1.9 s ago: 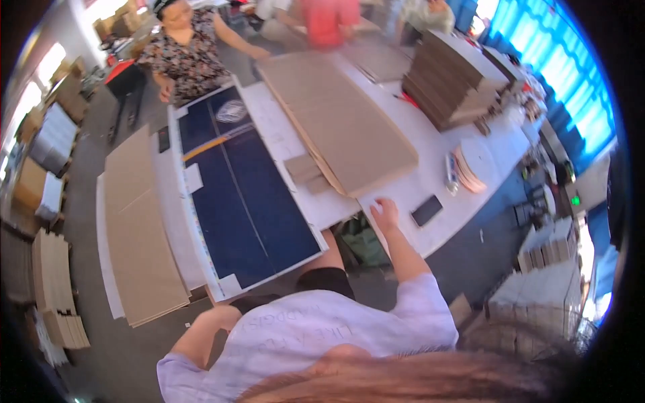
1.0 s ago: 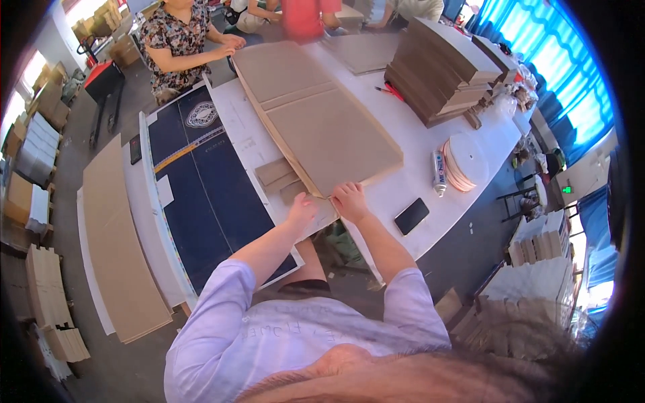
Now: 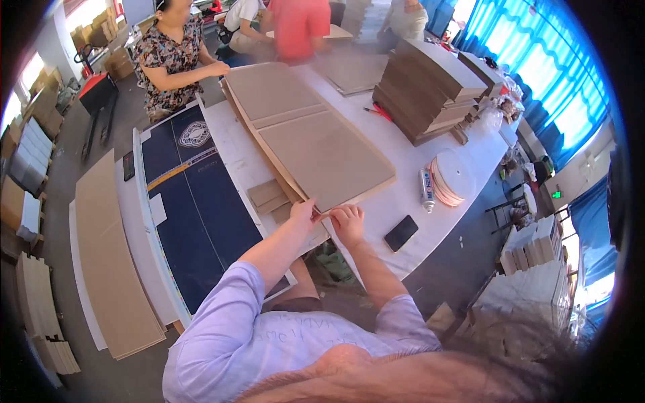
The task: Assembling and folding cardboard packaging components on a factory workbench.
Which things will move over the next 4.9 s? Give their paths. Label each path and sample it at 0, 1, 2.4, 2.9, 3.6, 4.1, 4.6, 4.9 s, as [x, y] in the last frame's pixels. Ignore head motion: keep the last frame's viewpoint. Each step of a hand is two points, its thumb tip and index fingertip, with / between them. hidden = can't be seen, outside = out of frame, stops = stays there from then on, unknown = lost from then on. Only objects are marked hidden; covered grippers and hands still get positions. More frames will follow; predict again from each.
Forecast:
creased brown cardboard panel: [302, 125] [292, 122] [180, 207] [187, 213] [188, 216] [191, 207] stops
left hand: [313, 196]/[313, 198] [319, 193]/[319, 194] [189, 305]/[187, 299] [195, 311]/[193, 299] [200, 306]/[185, 291] [189, 293]/[172, 280] [198, 286]/[178, 276] [191, 289]/[172, 278]
right hand: [332, 216]/[334, 214] [337, 219]/[348, 207] [280, 253]/[270, 239] [279, 259]/[278, 255] [273, 262]/[272, 248] [274, 245]/[275, 223] [272, 247]/[273, 225] [257, 250]/[258, 229]

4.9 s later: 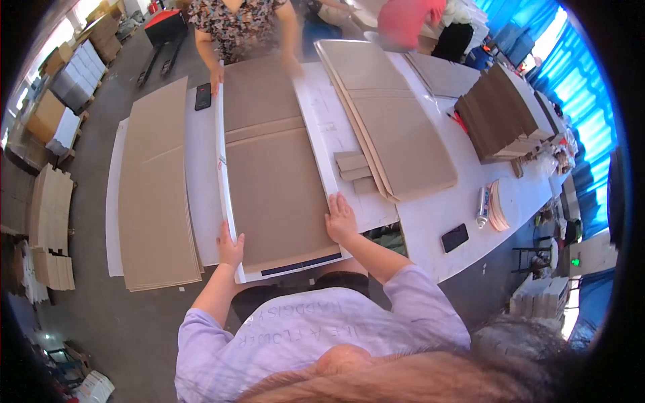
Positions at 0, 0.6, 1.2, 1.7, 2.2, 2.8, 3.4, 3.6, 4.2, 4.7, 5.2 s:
creased brown cardboard panel: [270, 156] [273, 156] [269, 152] [270, 136] [268, 129] [264, 129] [256, 134] [255, 135] [254, 117] [253, 107] [252, 101]
left hand: [242, 237]/[225, 221] [234, 245]/[214, 228] [234, 272]/[232, 252] [207, 233]/[208, 223] [187, 213]/[182, 209] [184, 205]/[175, 204] [192, 204]/[185, 205] [190, 207]/[184, 208] [173, 155]/[172, 161] [190, 147]/[189, 141] [201, 143]/[193, 137]
right hand: [325, 216]/[333, 195] [310, 251]/[303, 237] [312, 252]/[312, 249] [359, 208]/[353, 195] [360, 183]/[364, 178] [363, 173]/[368, 172] [373, 171]/[376, 169] [370, 170]/[373, 169] [237, 162]/[220, 148] [209, 138]/[223, 130] [258, 125]/[248, 109]

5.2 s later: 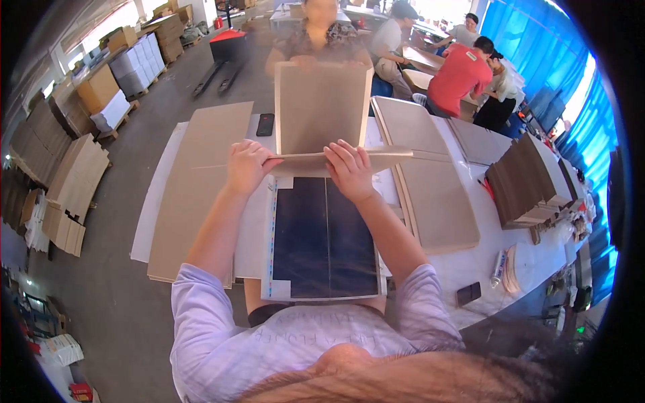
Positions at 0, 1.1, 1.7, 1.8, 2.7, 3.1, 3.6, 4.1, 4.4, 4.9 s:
creased brown cardboard panel: [321, 141] [328, 142] [325, 171] [325, 175] [321, 186] [320, 180] [324, 178] [325, 153] [194, 157] [201, 189]
left hand: [275, 164]/[270, 157] [312, 154]/[310, 150] [290, 223]/[290, 216] [279, 238]/[281, 229] [308, 273]/[311, 256] [318, 254]/[324, 243] [320, 255]/[325, 251] [284, 234]/[286, 232] [176, 243]/[175, 243] [186, 271]/[179, 276]
right hand: [330, 163]/[328, 147] [400, 163]/[403, 147] [379, 225]/[380, 219] [389, 238]/[389, 229] [383, 261]/[378, 251] [396, 248]/[385, 241] [370, 273]/[378, 254] stops

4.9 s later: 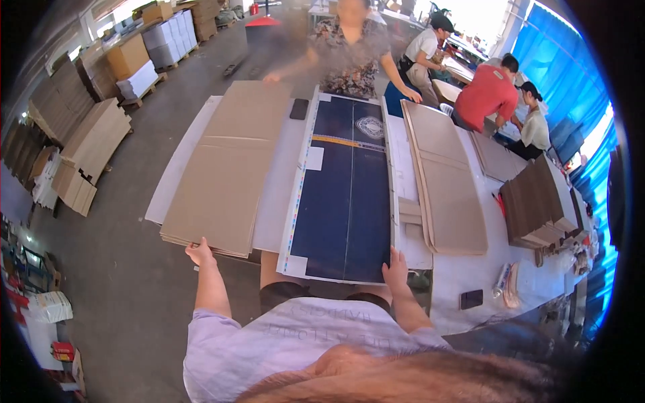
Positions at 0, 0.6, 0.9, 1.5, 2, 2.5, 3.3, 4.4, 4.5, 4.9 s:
creased brown cardboard panel: [445, 171] [453, 177] [457, 180] [460, 179] [460, 171] [438, 165] [371, 167] [348, 180] stops
left hand: [200, 238]/[192, 242] [260, 228]/[249, 215] [361, 251]/[367, 237] [381, 262]/[387, 253] [433, 215]/[434, 224] [430, 215]/[429, 208] [298, 226]/[305, 212] [286, 247]/[286, 237] [287, 246]/[286, 238] [293, 246]/[292, 230]
right hand: [385, 265]/[394, 247] [428, 259]/[437, 249] [427, 252]/[433, 246] [441, 247]/[442, 246] [462, 231]/[464, 230] [422, 254]/[432, 246] [419, 234]/[413, 230] [379, 256]/[380, 250] [379, 255]/[382, 254] [380, 255]/[382, 258]

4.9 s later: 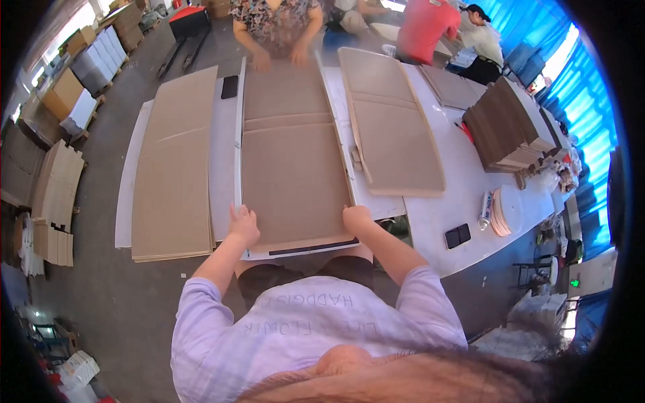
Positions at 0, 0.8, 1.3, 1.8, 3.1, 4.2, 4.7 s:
creased brown cardboard panel: [292, 145] [293, 148] [291, 148] [295, 144] [291, 144] [298, 112] [291, 112]
left hand: [254, 228]/[250, 212] [263, 228]/[253, 203] [248, 223]/[233, 205] [266, 217]/[250, 201] [247, 243]/[235, 218] [212, 176]/[208, 171] [208, 173]/[199, 170]
right hand: [347, 212]/[351, 215] [343, 219]/[346, 198] [350, 209]/[359, 188] [349, 210]/[356, 191] [321, 245]/[319, 241] [376, 169]/[381, 163] [378, 162]/[382, 160]

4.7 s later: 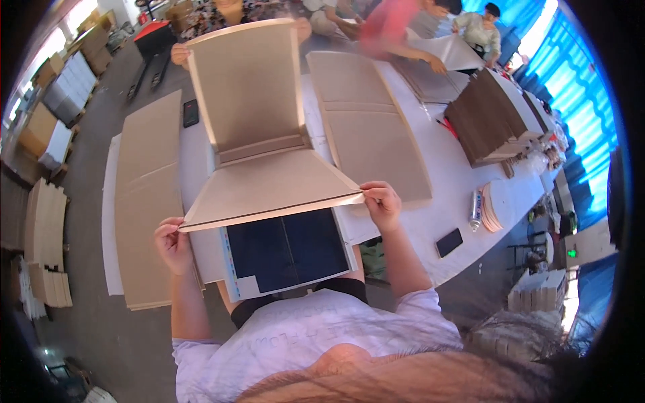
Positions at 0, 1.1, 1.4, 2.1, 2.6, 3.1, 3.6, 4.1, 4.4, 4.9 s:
creased brown cardboard panel: [262, 151] [249, 154] [245, 137] [245, 129] [252, 122] [260, 126] [260, 141] [265, 167] [265, 164] [258, 174]
left hand: [184, 228]/[174, 227] [176, 184]/[173, 189] [176, 168]/[174, 167] [203, 160]/[196, 155] [245, 144]/[240, 138] [242, 149]/[239, 146] [249, 179]/[246, 175] [227, 263]/[226, 254] [260, 269]/[254, 249] [276, 241]/[282, 227]
right hand: [364, 194]/[368, 193] [301, 186]/[296, 179] [220, 168]/[212, 157] [225, 157]/[222, 145] [262, 142]/[252, 124] [338, 138]/[331, 130] [276, 192]/[267, 164] [349, 230]/[341, 219] [352, 237]/[342, 221] [374, 241]/[391, 218]

